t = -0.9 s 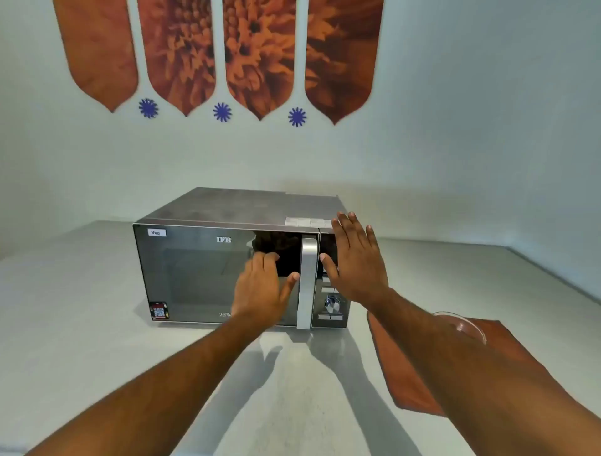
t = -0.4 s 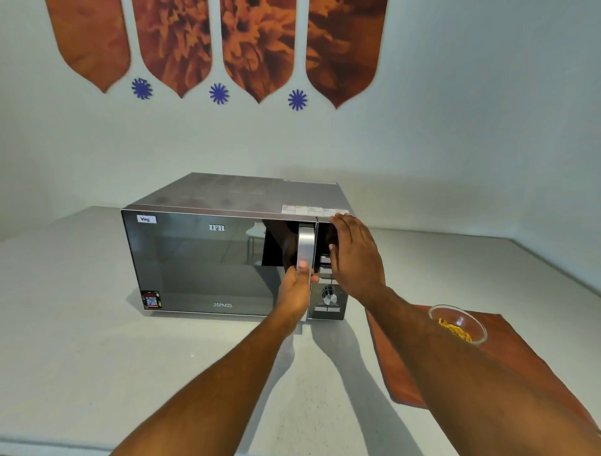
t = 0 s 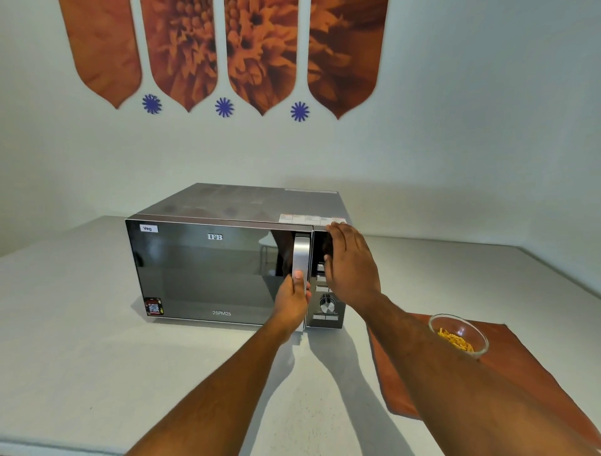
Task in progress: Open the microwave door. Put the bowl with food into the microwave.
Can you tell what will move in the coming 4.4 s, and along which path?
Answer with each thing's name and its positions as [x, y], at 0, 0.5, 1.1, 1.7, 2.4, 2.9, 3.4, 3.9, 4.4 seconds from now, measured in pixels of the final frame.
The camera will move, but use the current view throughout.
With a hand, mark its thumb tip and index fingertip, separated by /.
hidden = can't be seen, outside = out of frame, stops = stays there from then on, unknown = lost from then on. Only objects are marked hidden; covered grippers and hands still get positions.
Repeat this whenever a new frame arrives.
microwave door with silver handle: [222, 274] [206, 299] [124, 338] [43, 336] [55, 330] stops
small glass bowl of yellow food: [457, 338] [457, 338] [457, 338] [457, 338] [457, 338] [457, 338] [460, 341] [451, 339] [349, 341]
left hand: [301, 269]/[311, 285] [257, 330]/[272, 344] [127, 424]/[49, 427] outside [146, 383]/[62, 421] [383, 319]/[350, 314] [438, 325]/[434, 325] [424, 328]/[432, 322] [330, 333]/[341, 324]
right hand: [327, 255]/[333, 225] [326, 260]/[335, 226] [326, 267]/[337, 231] [327, 276]/[339, 233] [351, 284]/[371, 249] [459, 324]/[477, 310] [484, 333]/[471, 326] [475, 336]/[464, 323] [373, 330]/[364, 318]

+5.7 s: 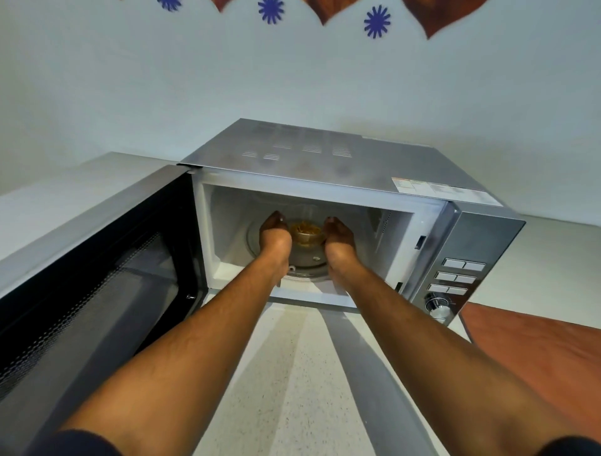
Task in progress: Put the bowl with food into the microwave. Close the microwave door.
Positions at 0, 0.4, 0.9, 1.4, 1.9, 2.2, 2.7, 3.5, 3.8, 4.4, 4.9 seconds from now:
microwave door with silver handle: [89, 315] [89, 315] [89, 315] [89, 315] [89, 315] [89, 315] [75, 338] [255, 310] [287, 306] [297, 268] [300, 261]
left hand: [279, 217]/[288, 219] [281, 216]/[289, 218] [278, 215]/[284, 215] [276, 237]/[270, 223] [267, 263]/[231, 239] [107, 304]/[48, 238] outside [446, 330]/[366, 352] [470, 277]/[451, 330] [459, 227]/[440, 250] [447, 213]/[427, 230]
right hand: [330, 219]/[317, 226] [328, 218]/[319, 223] [321, 216]/[319, 224] [338, 222]/[331, 227] [390, 259]/[382, 246] [462, 247]/[453, 214] [472, 252]/[479, 205] [477, 261]/[483, 204] [475, 259]/[483, 202] [485, 236]/[480, 204] [471, 238]/[471, 202]

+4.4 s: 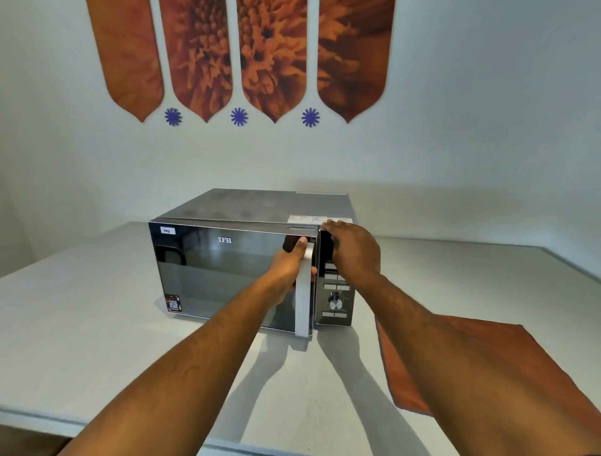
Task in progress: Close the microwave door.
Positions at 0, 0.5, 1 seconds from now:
left hand: [305, 237]/[311, 255] [308, 231]/[310, 245] [305, 241]/[288, 230]

